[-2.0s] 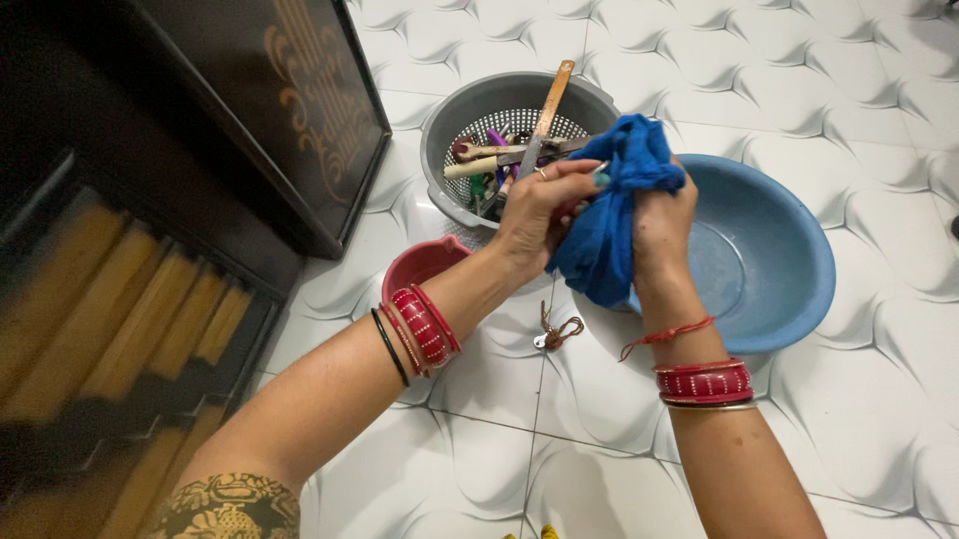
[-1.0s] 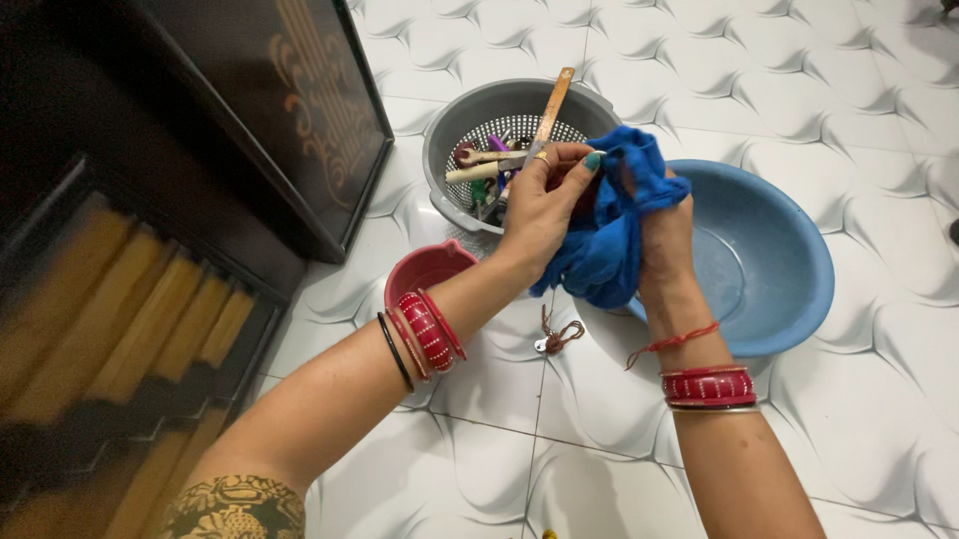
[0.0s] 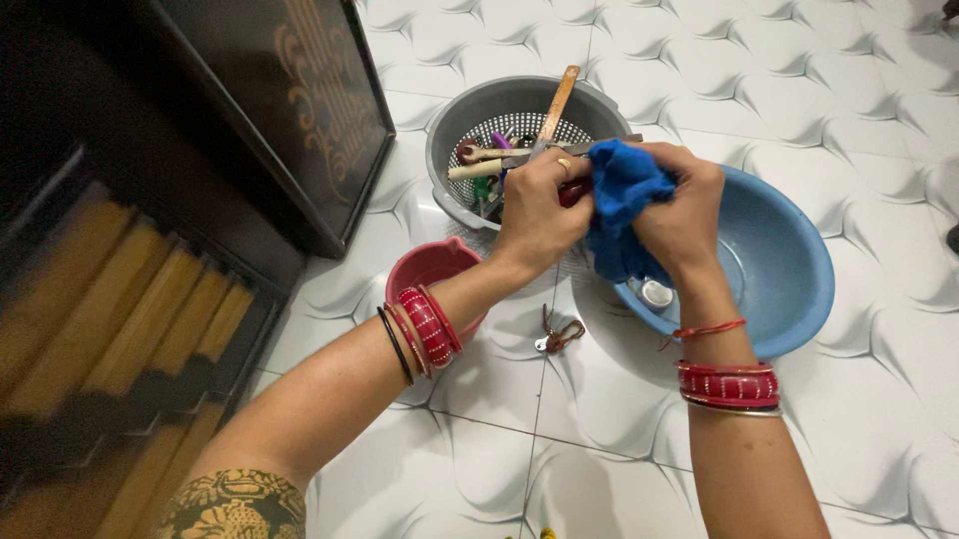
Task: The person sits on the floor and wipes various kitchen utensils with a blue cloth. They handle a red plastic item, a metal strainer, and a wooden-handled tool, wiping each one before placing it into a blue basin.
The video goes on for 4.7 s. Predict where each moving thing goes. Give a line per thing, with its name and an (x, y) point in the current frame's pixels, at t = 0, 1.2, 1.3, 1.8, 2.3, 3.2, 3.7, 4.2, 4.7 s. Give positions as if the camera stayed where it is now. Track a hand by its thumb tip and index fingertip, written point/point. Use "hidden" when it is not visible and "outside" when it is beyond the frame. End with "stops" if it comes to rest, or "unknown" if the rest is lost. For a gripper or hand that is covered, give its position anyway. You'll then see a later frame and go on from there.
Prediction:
blue cloth: (623, 202) (636, 205) (633, 225) (626, 204) (622, 215) (629, 207) (654, 182) (621, 214) (609, 206)
red padlock: (574, 192) (591, 180) (592, 179) (580, 180) (589, 179) (587, 198) (585, 179) (579, 193) hidden
left hand: (593, 186)/(596, 166) (605, 188)/(608, 159) (609, 185)/(607, 157) (593, 183)/(598, 153) (592, 161)/(603, 130) (581, 175)/(599, 206) (573, 162)/(604, 174) (576, 158)/(586, 196) (579, 159)/(583, 198)
right hand: (619, 177)/(623, 148) (638, 157)/(635, 147) (657, 147)/(644, 143) (626, 169)/(624, 139) (624, 162)/(626, 140) (631, 149)/(629, 147) (666, 158)/(679, 118) (637, 146)/(616, 142) (603, 186)/(599, 147)

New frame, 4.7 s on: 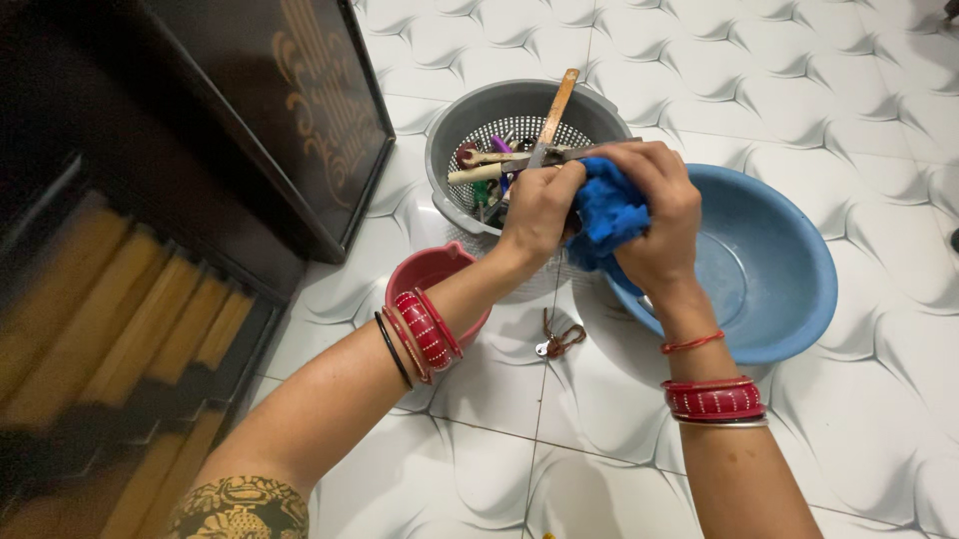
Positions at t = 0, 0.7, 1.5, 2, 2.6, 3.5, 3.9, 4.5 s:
blue cloth: (607, 213) (593, 216) (613, 239) (632, 207) (604, 216) (589, 226) (578, 238) (590, 224)
red padlock: hidden hidden (566, 201) (575, 160) (573, 183) (576, 166) (561, 178) (572, 163)
left hand: (577, 166)/(581, 205) (575, 162)/(569, 205) (548, 168)/(599, 183) (559, 138)/(611, 153) (553, 150)/(580, 161) (561, 151)/(598, 159) (550, 150)/(587, 156) (545, 144)/(585, 134)
right hand: (601, 192)/(596, 154) (602, 208)/(585, 162) (644, 172)/(622, 175) (571, 237)/(563, 185) (603, 199)/(611, 153) (571, 227)/(575, 183) (573, 225)/(577, 179) (562, 224)/(562, 189)

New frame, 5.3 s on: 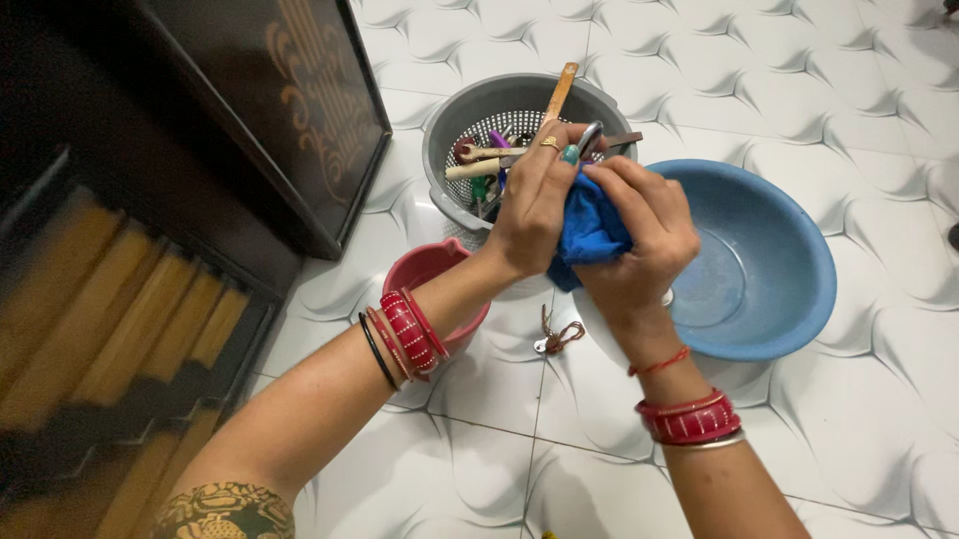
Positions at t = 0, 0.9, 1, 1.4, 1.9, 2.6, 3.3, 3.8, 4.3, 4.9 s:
blue cloth: (590, 225) (587, 235) (579, 243) (575, 278) (586, 227) (582, 266) (589, 231) (618, 212) (597, 241) (535, 287)
red padlock: (584, 150) (584, 150) (580, 141) (572, 141) (557, 171) (553, 176) (565, 173) (573, 170) (572, 184) (508, 164)
left hand: (562, 161)/(592, 145) (569, 145)/(600, 145) (563, 147)/(589, 143) (557, 147)/(571, 133) (544, 136)/(584, 141) (539, 137)/(580, 139) (561, 134)/(598, 142) (566, 138)/(604, 149) (563, 142)/(601, 151) (491, 130)/(528, 136)
right hand: (581, 208)/(593, 177) (579, 209)/(595, 172) (585, 209)/(592, 173) (587, 190)/(574, 190) (585, 214)/(590, 170) (613, 174)/(627, 161) (577, 205)/(588, 167) (584, 212)/(576, 182) (613, 168)/(621, 160) (519, 243)/(518, 215)

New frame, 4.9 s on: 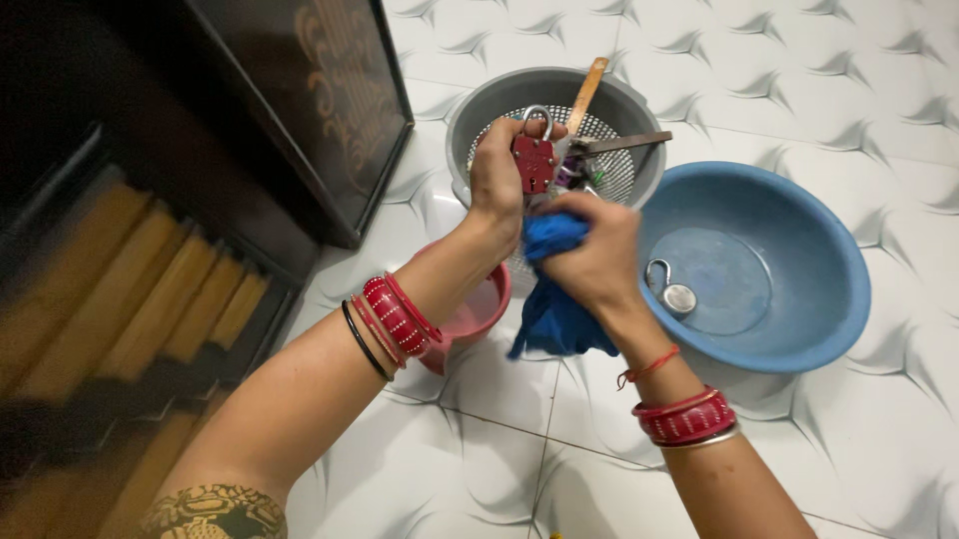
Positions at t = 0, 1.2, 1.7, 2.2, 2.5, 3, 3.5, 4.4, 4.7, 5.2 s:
blue cloth: (557, 287) (534, 300) (563, 245) (584, 234) (588, 234) (597, 228) (559, 238) (537, 278) stops
red padlock: (533, 160) (487, 187) (551, 180) (576, 171) (566, 182) (571, 190) (533, 168) (478, 177) (483, 179) (494, 180)
left hand: (518, 124)/(556, 132) (471, 155)/(500, 162) (538, 164)/(572, 170) (565, 146)/(602, 156) (563, 148)/(596, 148) (563, 155)/(592, 153) (515, 136)/(550, 136) (458, 149)/(491, 151) (466, 148)/(499, 153) (477, 149)/(508, 154)
right hand: (542, 242)/(543, 213) (511, 259)/(499, 247) (552, 246)/(553, 195) (568, 232)/(571, 192) (591, 202)/(592, 159) (602, 206)/(600, 154) (562, 211)/(554, 157) (450, 290)/(444, 277) (465, 302)/(466, 294) (463, 317)/(464, 308)

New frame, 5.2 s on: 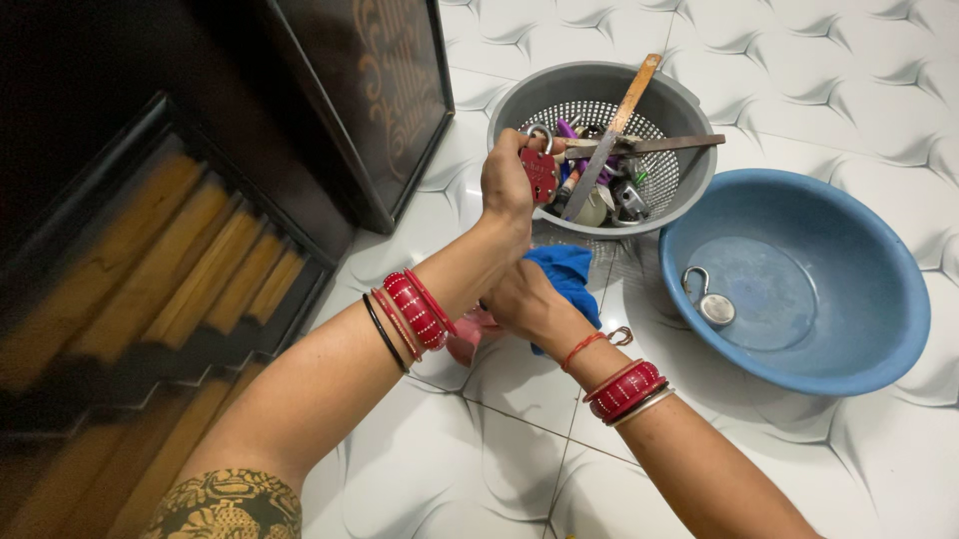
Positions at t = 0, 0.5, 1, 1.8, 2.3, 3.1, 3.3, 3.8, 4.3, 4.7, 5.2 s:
blue cloth: (563, 279) (563, 277) (562, 278) (632, 254) (674, 230) (681, 225) (661, 245) (663, 242) (650, 251) (678, 242) (662, 236)
red padlock: (538, 172) (541, 173) (542, 173) (585, 152) (647, 145) (650, 149) (642, 175) (640, 171) (639, 169) (663, 175) (654, 169)
left hand: (523, 140)/(554, 147) (525, 140)/(552, 148) (528, 138)/(545, 148) (569, 112)/(612, 115) (641, 117)/(679, 131) (641, 139)/(676, 148) (636, 133)/(666, 136) (632, 128)/(672, 129) (641, 124)/(680, 129) (652, 128)/(682, 129) (660, 114)/(676, 129)
right hand: (492, 309)/(494, 300) (486, 316)/(478, 286) (484, 314)/(477, 288) (657, 187)/(625, 167) (651, 198)/(652, 168) (658, 190)/(654, 162) (692, 162)/(691, 134) (687, 175)/(685, 150) (682, 172)/(681, 147) (725, 156)/(726, 130) (691, 162)/(700, 142)

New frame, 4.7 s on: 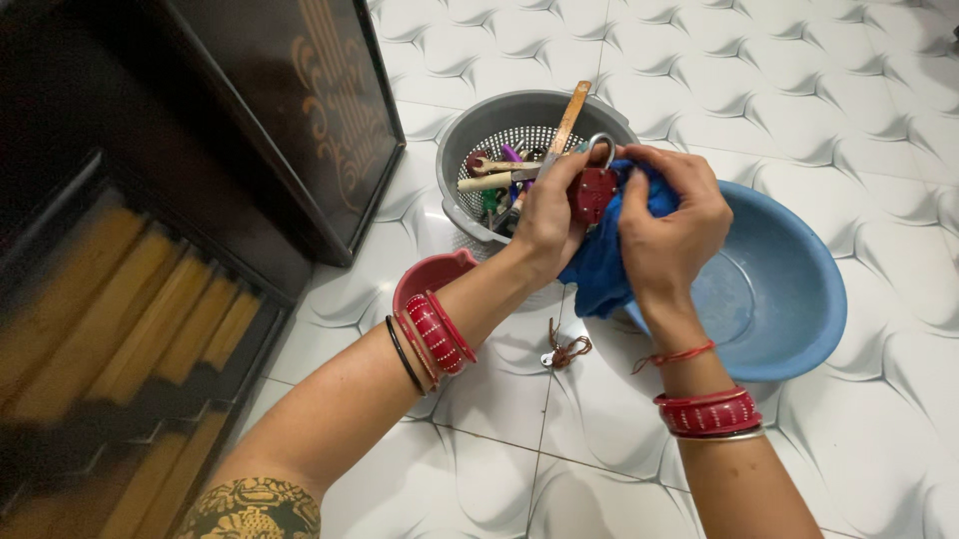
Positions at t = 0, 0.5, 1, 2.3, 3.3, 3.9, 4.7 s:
blue cloth: (608, 252) (592, 247) (585, 253) (601, 242) (595, 241) (601, 256) (650, 230)
red padlock: (593, 192) (586, 186) (576, 185) (594, 159) hidden (584, 191) (579, 181)
left hand: (579, 150)/(605, 149) (584, 137)/(600, 149) (581, 134)/(593, 142) (582, 141)/(564, 121) (599, 131)/(613, 124) (584, 134)/(627, 121) (569, 125)/(615, 121)
right hand: (638, 172)/(636, 149) (609, 179)/(614, 161) (606, 186)/(608, 168) (611, 183)/(611, 169) (583, 204)/(605, 181) (616, 187)/(615, 166) (591, 210)/(583, 197)

